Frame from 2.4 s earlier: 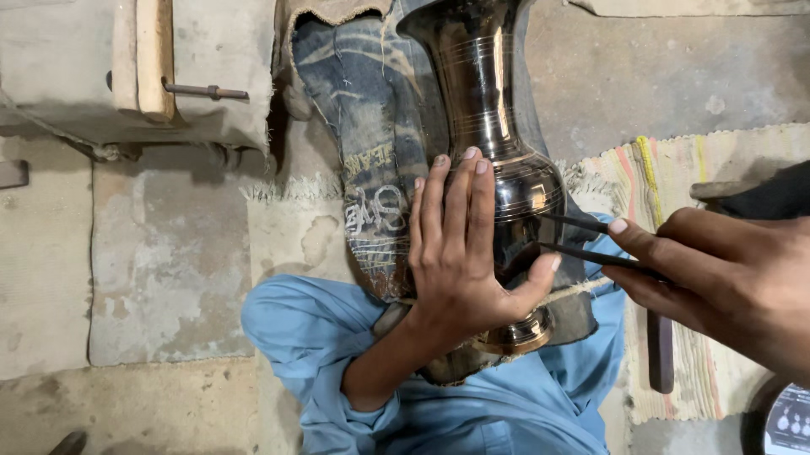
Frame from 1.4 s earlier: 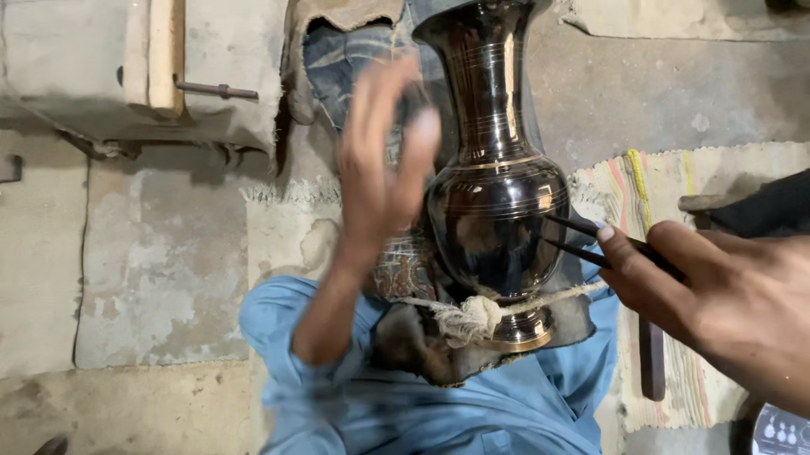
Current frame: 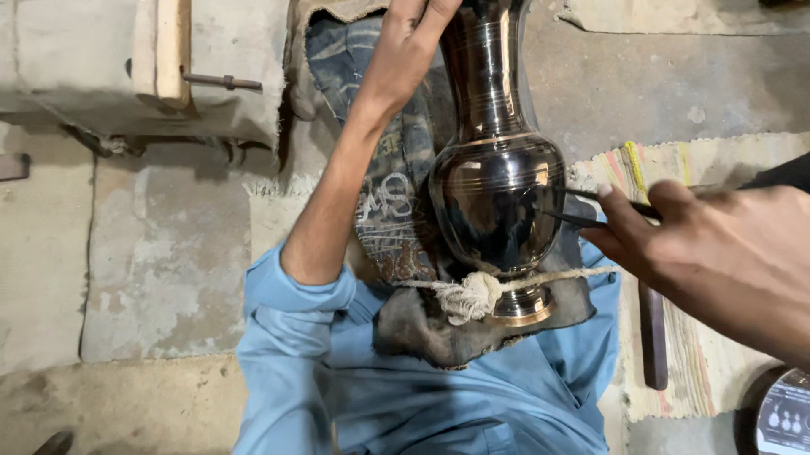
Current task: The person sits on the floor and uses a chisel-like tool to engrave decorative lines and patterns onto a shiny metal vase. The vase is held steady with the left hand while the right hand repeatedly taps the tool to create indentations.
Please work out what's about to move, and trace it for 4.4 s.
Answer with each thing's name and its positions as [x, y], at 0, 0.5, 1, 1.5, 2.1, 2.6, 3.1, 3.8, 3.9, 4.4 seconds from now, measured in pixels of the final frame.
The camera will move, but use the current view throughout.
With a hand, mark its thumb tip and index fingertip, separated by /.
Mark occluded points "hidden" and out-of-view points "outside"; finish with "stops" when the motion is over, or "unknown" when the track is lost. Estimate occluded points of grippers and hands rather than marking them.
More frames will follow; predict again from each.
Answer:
shiny dark metal vase: [495, 154] [498, 152] [505, 157] [498, 158] [485, 163] [477, 166] [468, 169] [476, 163] stops
two-pronged metal divider tool: [620, 216] [590, 214] [573, 239] [601, 247] [590, 253] [534, 243] [648, 249] [621, 246] [610, 247] [578, 259]
left hand: [449, 3]/outside outside [462, 6]/outside [453, 4]/outside [440, 4]/outside [429, 12]/[421, 43] [426, 72]/[426, 50] [453, 115]/[397, 51] [479, 187]/[424, 99] [517, 234]/[472, 160]
right hand: [622, 257]/[614, 197] [630, 228]/[585, 197] [626, 305]/[578, 242] [647, 270]/[597, 257] [590, 290]/[582, 230] [559, 235]/[548, 203] [625, 276]/[624, 200] [617, 279]/[605, 224] [616, 287]/[601, 227] [645, 334]/[571, 255]

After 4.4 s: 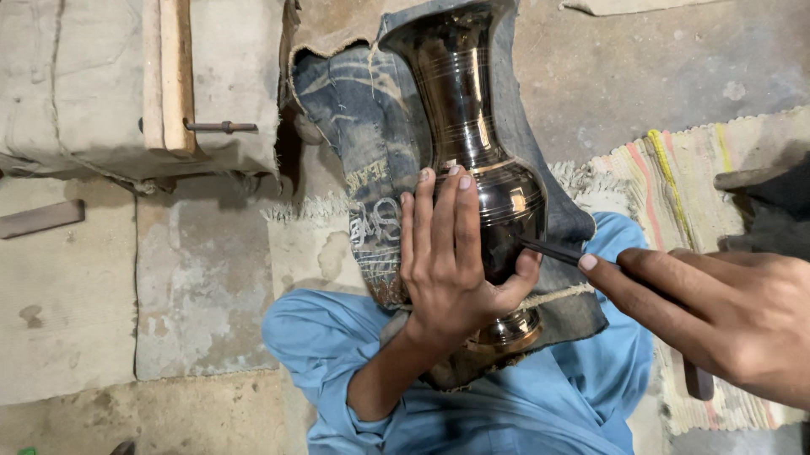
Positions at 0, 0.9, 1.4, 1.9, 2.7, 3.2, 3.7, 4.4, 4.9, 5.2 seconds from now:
two-pronged metal divider tool: [595, 264] [600, 267] [599, 250] [563, 256] [583, 241] [632, 253] [616, 255] [611, 252] [603, 252] [569, 252]
left hand: [524, 244]/[467, 176] [523, 243]/[465, 174] [427, 126]/[421, 78] [442, 122]/[443, 74] [462, 124]/[472, 93] [468, 122]/[465, 94] [542, 244]/[478, 154] [533, 237]/[472, 156] [499, 256]/[426, 141] [426, 158]/[423, 110]
right hand: [673, 342]/[586, 262] [686, 372]/[590, 268] [652, 285]/[580, 258] [619, 309]/[646, 264] [636, 263]/[571, 247] [686, 282]/[603, 244] [672, 290]/[592, 250] [664, 291]/[590, 250] [647, 280]/[585, 256] [608, 299]/[569, 268]

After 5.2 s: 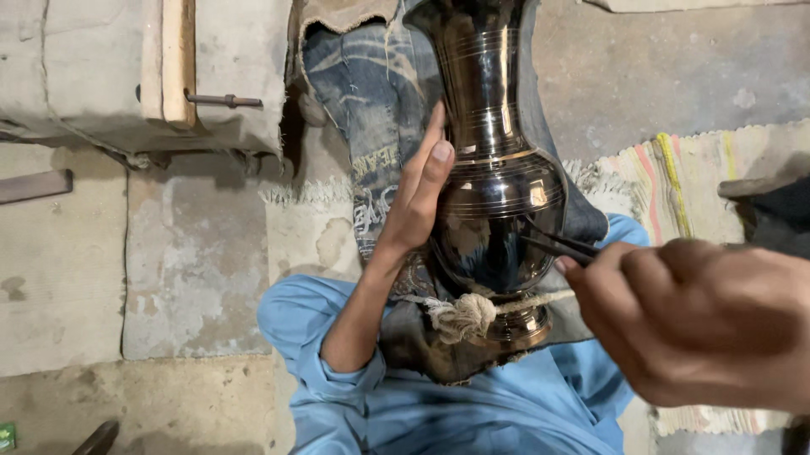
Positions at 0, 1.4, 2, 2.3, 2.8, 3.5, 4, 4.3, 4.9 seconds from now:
two-pronged metal divider tool: [580, 252] [641, 258] [623, 260] [620, 261] [615, 263] [624, 251] [624, 261] [623, 261] [628, 248]
left hand: [440, 149]/[435, 101] [469, 120]/[474, 94] [514, 231]/[457, 127] [547, 238]/[498, 148] [546, 235]/[494, 151] [551, 240]/[493, 152] [548, 238]/[494, 152] [546, 236]/[495, 152] [552, 240]/[498, 153]
right hand: [617, 300]/[579, 267] [663, 293]/[651, 244] [644, 301]/[633, 244] [643, 315]/[622, 247] [639, 318]/[619, 249] [636, 283]/[627, 226] [633, 298]/[629, 240] [637, 305]/[625, 245] [638, 280]/[630, 220]

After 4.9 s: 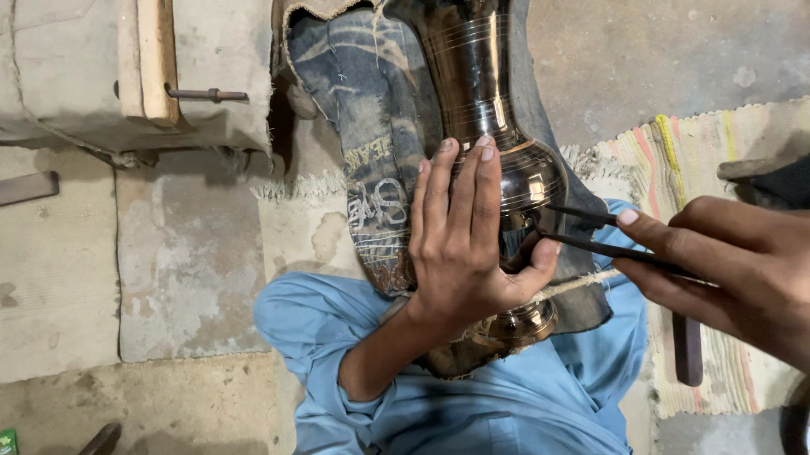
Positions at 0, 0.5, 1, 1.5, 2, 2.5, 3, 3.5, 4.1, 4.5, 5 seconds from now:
two-pronged metal divider tool: [621, 239] [628, 239] [622, 230] [617, 221] [571, 226] [623, 226] [604, 237] [578, 263] [618, 255] [600, 265] [613, 247]
left hand: [545, 233]/[488, 147] [549, 236]/[493, 149] [439, 79]/[420, 14] outside outside/[451, 14] outside/[448, 8] outside/[450, 17] outside/[456, 27] outside/[446, 15] stops
right hand: [632, 270]/[622, 211] [630, 274]/[624, 207] [629, 271]/[618, 208] [659, 265]/[611, 227] [633, 270]/[594, 229] [647, 277]/[626, 206] [649, 262]/[611, 214] [621, 326]/[588, 279] [668, 288]/[621, 270] [601, 312]/[604, 244] [637, 288]/[622, 235]

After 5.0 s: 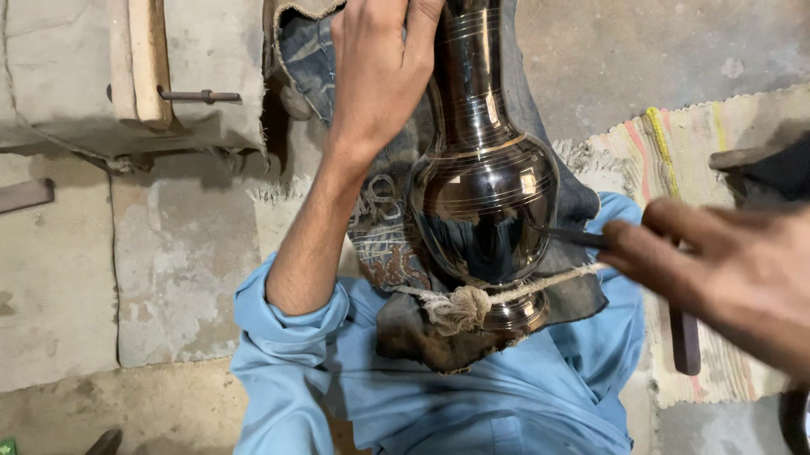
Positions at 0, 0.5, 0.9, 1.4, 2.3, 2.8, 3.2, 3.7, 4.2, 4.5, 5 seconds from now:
two-pronged metal divider tool: [605, 241] [567, 230] [622, 248] [651, 264] [612, 246] [606, 246] [607, 246] [612, 241] [594, 263] [593, 259] [601, 235]
left hand: outside/[429, 12] outside/[436, 3] [408, 46]/outside [447, 93]/[463, 104] [538, 230]/[484, 152] [530, 224]/[473, 155] [532, 224]/[472, 153] [426, 123]/[389, 60] [444, 109]/[436, 44] [452, 111]/[438, 44] [455, 105]/[459, 58]
right hand: [630, 281]/[614, 229] [596, 253]/[552, 237] [655, 286]/[611, 242] [659, 296]/[642, 235] [641, 299]/[608, 238] [650, 304]/[604, 240] [648, 304]/[599, 239] [648, 288]/[590, 235] [629, 291]/[621, 279] [625, 302]/[631, 280] [657, 270]/[598, 243]

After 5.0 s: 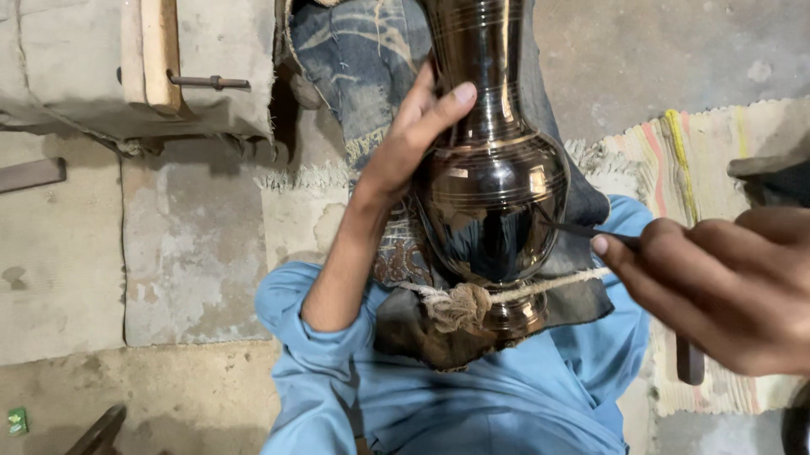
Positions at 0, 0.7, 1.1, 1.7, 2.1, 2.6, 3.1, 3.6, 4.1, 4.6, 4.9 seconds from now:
two-pronged metal divider tool: [614, 239] [638, 247] [629, 248] [628, 246] [628, 246] [627, 248] [628, 247] [603, 258] [597, 244] [629, 241] [634, 247]
left hand: [469, 100]/[475, 51] [503, 185]/[435, 72] [548, 222]/[504, 134] [543, 223]/[499, 130] [545, 222]/[497, 131] [542, 224]/[496, 134] [452, 182]/[409, 81] [451, 130]/[430, 66] [458, 134]/[433, 69] [475, 110]/[483, 63] [483, 106]/[481, 65]
right hand: [670, 277]/[610, 247] [696, 292]/[625, 251] [678, 289]/[614, 250] [676, 285]/[610, 246] [671, 283]/[618, 245] [672, 287]/[612, 248] [677, 282]/[617, 246] [643, 300]/[596, 277] [634, 299]/[609, 263] [666, 287]/[640, 238] [649, 280]/[649, 232]

